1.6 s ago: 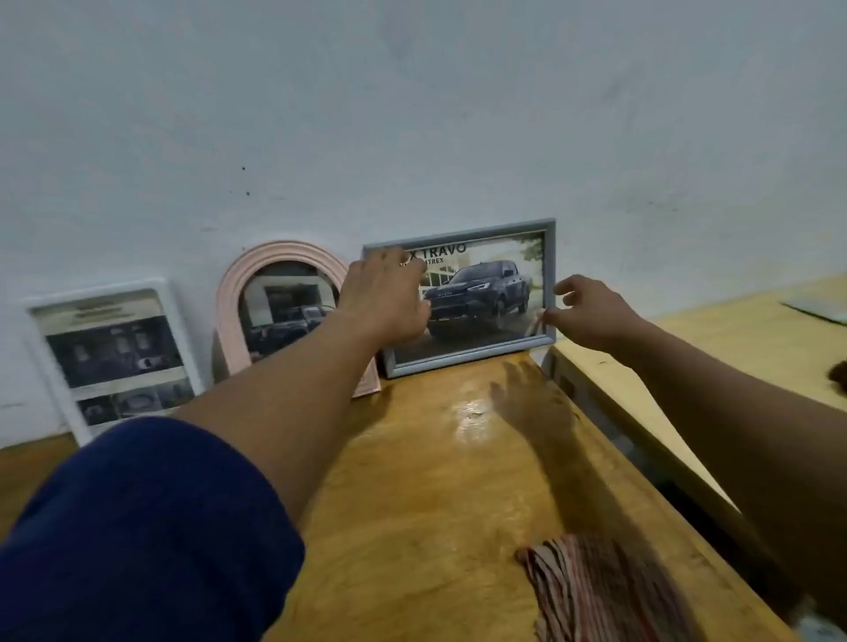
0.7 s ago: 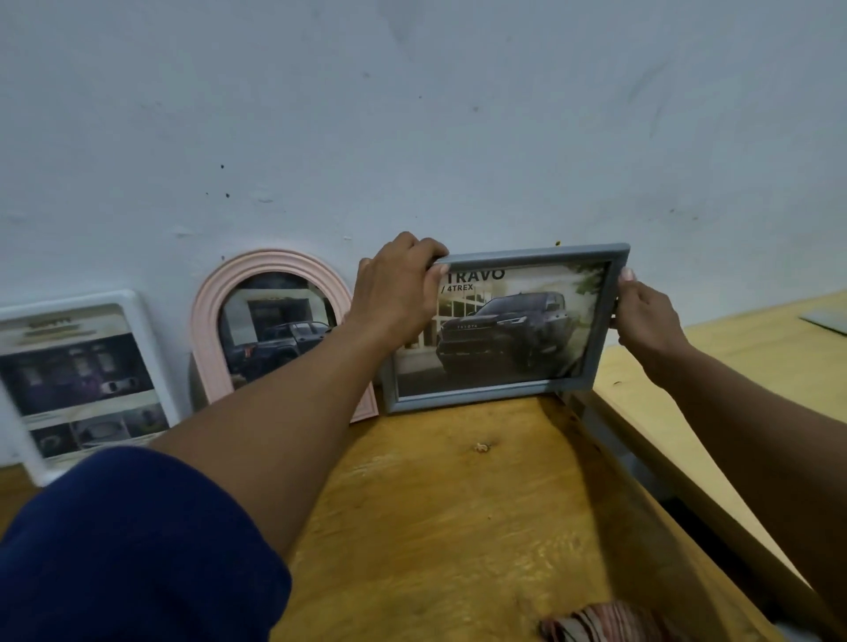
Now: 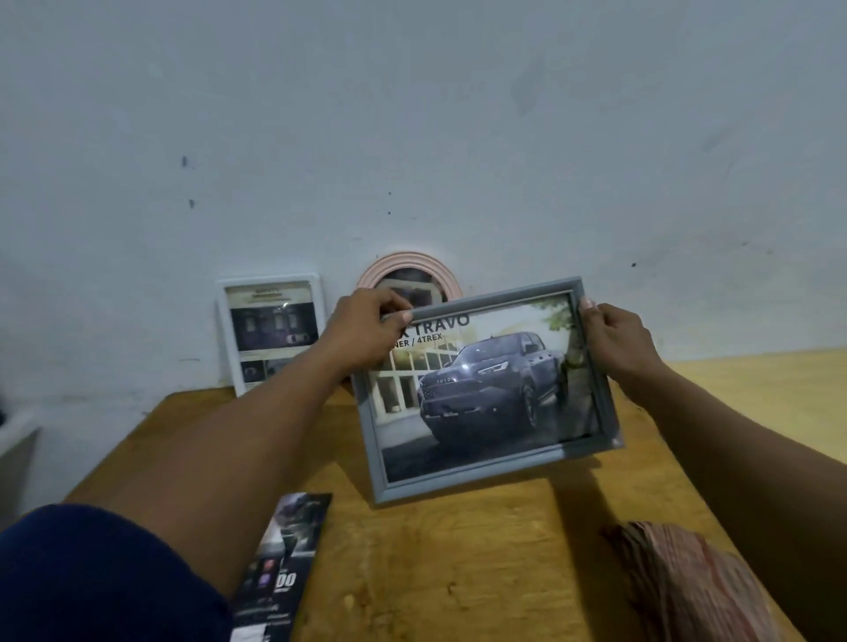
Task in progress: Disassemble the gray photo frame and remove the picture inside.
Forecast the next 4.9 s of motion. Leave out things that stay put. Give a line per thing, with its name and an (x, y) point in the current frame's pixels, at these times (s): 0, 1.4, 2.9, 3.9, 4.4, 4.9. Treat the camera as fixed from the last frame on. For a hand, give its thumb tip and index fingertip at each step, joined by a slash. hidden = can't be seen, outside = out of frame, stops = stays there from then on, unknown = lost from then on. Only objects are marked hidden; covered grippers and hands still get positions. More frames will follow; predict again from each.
gray photo frame: (482, 389) (475, 499) (474, 487) (424, 478) stops
brown backing board: hidden (466, 474) (486, 474) (386, 399) (458, 567) (491, 632)
gray pickup truck picture: (482, 389) (357, 492) (437, 482) stops
left hand: (410, 312)/(415, 310) (358, 401)/(366, 389) (340, 472)/(353, 448) (296, 347)/(358, 404) (311, 528)/(330, 503) (362, 580)/(360, 536)
right hand: (586, 296)/(581, 337) (449, 406)/(449, 402) (361, 478)/(374, 479) (393, 415)/(394, 405) (445, 561)/(456, 501) (492, 621)/(504, 561)

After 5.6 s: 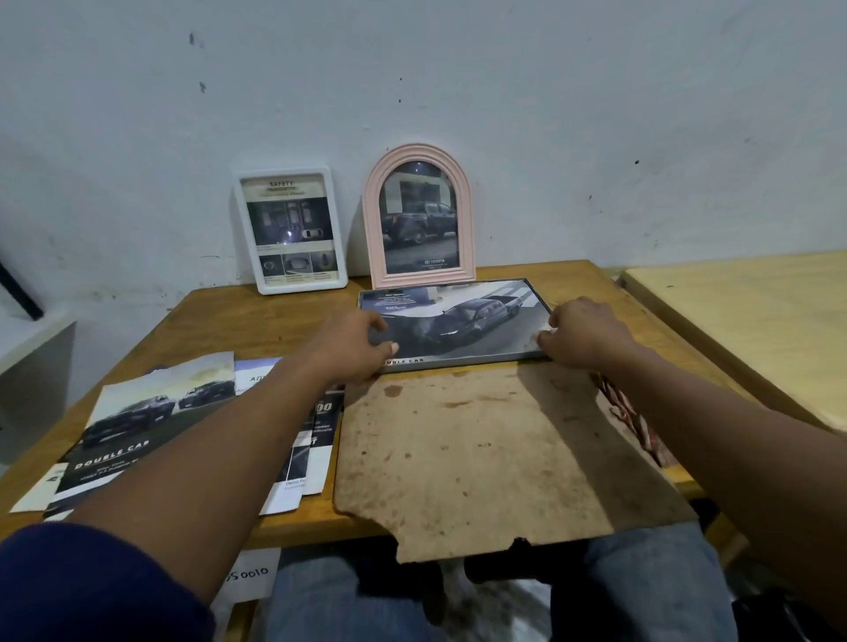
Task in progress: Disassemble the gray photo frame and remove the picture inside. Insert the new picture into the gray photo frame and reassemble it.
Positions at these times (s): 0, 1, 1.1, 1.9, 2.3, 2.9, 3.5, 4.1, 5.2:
gray pickup truck picture: (455, 323) (432, 315) (433, 312) (442, 281) (581, 290) (621, 300) (599, 296) (487, 310) (487, 310)
left hand: (398, 345)/(388, 326) (390, 343)/(373, 329) (386, 343)/(371, 326) (386, 330)/(375, 317) (506, 326)/(495, 303) (571, 321)/(567, 325) (542, 332)/(540, 331) (488, 307)/(484, 298) (225, 411)/(203, 384)
right hand: (539, 334)/(556, 327) (482, 327)/(537, 315) (485, 321)/(543, 309) (531, 237)/(531, 242) (681, 246)/(682, 249) (604, 329)/(606, 318) (563, 326)/(567, 311) (499, 289)/(500, 286) (241, 374)/(271, 367)

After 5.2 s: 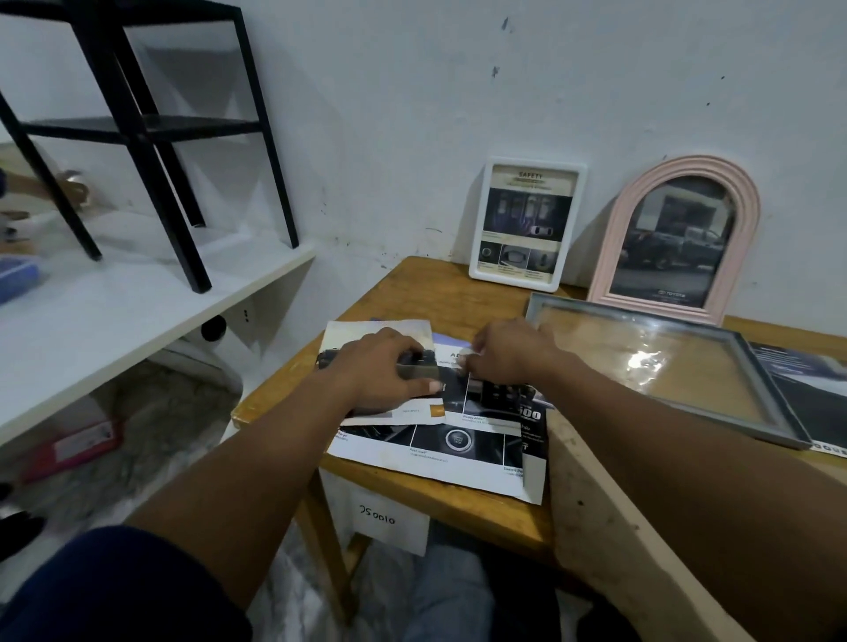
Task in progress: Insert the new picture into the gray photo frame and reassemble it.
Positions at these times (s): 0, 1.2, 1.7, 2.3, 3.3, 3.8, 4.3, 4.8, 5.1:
purple car advertisement picture: (510, 414) (510, 414) (476, 416) (471, 406) (648, 359) (684, 356) (660, 354) (667, 349) (674, 348)
Double Cab flyer with two trucks: (377, 371) (337, 358) (343, 356) (331, 354) (394, 348) (379, 355) stops
Advanced car features flyer: (437, 430) (390, 411) (391, 412) (386, 404) (430, 409) (442, 411) stops
left hand: (442, 383)/(420, 349) (415, 394)/(404, 342) (427, 386)/(414, 346) (421, 383)/(403, 342) (464, 386)/(446, 342) (589, 358)/(572, 331) (555, 341)/(548, 330) (570, 355)/(546, 330) (572, 345)/(549, 328)
right hand: (460, 353)/(481, 354) (469, 338)/(472, 334) (477, 346)/(481, 347) (479, 333)/(477, 326) (741, 306)/(733, 298) (759, 322)/(751, 302) (737, 372)/(728, 365) (702, 368)/(718, 366) (711, 367)/(724, 356)

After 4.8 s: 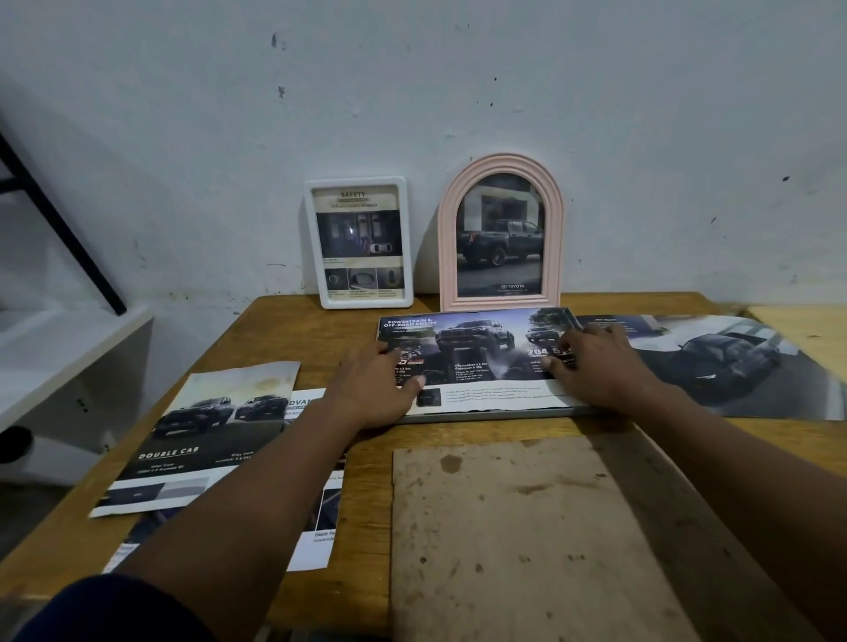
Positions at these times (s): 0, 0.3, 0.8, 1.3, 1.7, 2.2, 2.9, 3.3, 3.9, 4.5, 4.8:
brown backing board: (562, 547) (562, 547) (562, 547) (562, 547) (562, 547) (598, 558) (543, 452) (522, 365) (486, 366) stops
purple car advertisement picture: (484, 363) (485, 363) (490, 363) (491, 364) (504, 420) (504, 420) (504, 420) (504, 420) hidden hidden hidden
left hand: (422, 376)/(402, 352) (422, 365)/(404, 349) (435, 372)/(415, 342) (431, 370)/(414, 341) (458, 386)/(438, 348) (514, 524)/(463, 440) (453, 407)/(415, 351) (430, 362)/(408, 335) (405, 356)/(387, 339) (398, 358)/(387, 334) (400, 357)/(388, 348)
right hand: (542, 358)/(558, 350) (547, 356)/(560, 340) (542, 348)/(554, 334) (544, 351)/(549, 331) (598, 374)/(608, 365) (635, 475)/(685, 459) (632, 351)/(655, 341) (594, 301)/(614, 296) (543, 335)/(554, 321) (542, 339)/(553, 325) (569, 339)/(572, 331)

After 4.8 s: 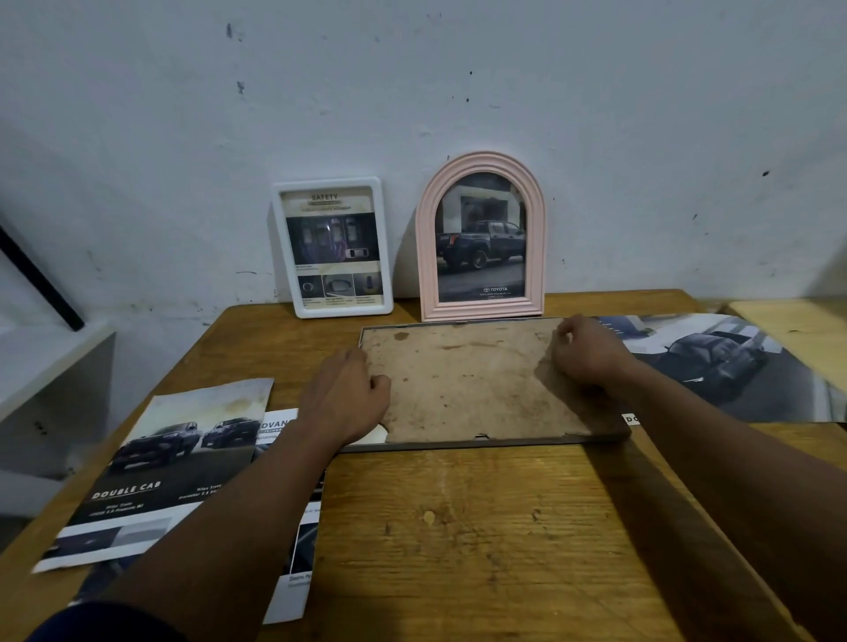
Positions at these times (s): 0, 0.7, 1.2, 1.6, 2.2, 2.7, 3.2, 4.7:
gray photo frame: (474, 384) (474, 384) (474, 384) (474, 384) (474, 384) (474, 384) (474, 384) (447, 310)
left hand: (379, 371)/(367, 361) (401, 373)/(371, 340) (405, 372)/(377, 339) (437, 394)/(384, 345) (441, 407)/(392, 348) (452, 388)/(396, 345) (437, 371)/(397, 341) (452, 97)/(440, 192)
right hand: (555, 345)/(557, 336) (517, 364)/(533, 353) (553, 364)/(578, 349) (538, 364)/(564, 352) (501, 399)/(516, 364) (510, 370)/(536, 350) (568, 359)/(582, 349) (491, 157)/(458, 129)

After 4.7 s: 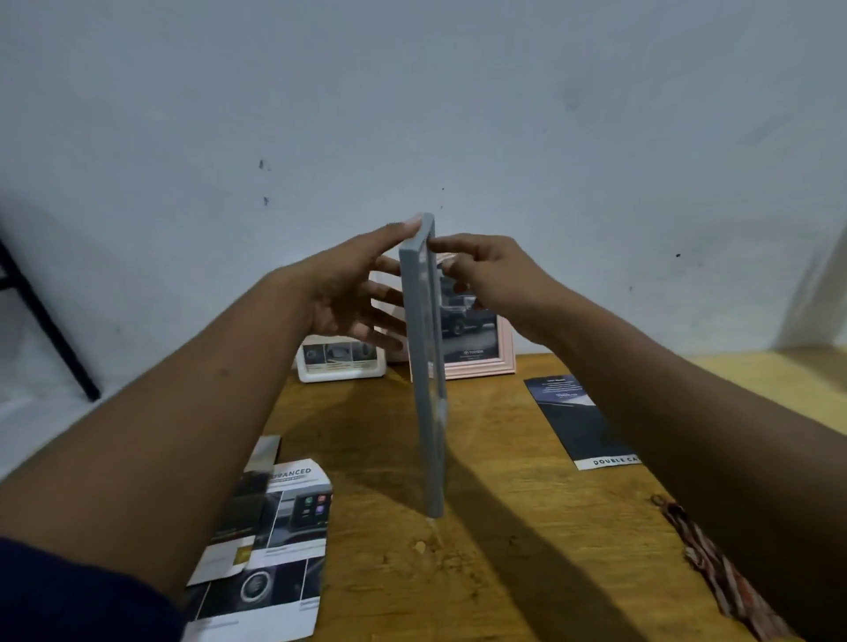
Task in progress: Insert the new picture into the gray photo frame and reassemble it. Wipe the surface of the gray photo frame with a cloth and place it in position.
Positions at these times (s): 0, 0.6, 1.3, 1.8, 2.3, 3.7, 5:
gray photo frame: (426, 364) (419, 414) (489, 448) stops
purple car advertisement picture: hidden (419, 413) (486, 447) stops
red striped cloth: (721, 572) (721, 572) (721, 572) (721, 572) (715, 538) (538, 414) (537, 450)
left hand: (424, 225)/(420, 280) (316, 394)/(318, 396) (400, 448)/(390, 448) (522, 473)/(499, 433) (571, 467)/(545, 424) (391, 429)/(393, 406) (387, 427)/(390, 406)
right hand: (454, 258)/(431, 239) (499, 404)/(507, 405) (560, 432)/(568, 410) (642, 481)/(648, 465) (712, 540)/(686, 499) (518, 441)/(544, 417) (531, 481)/(543, 449)

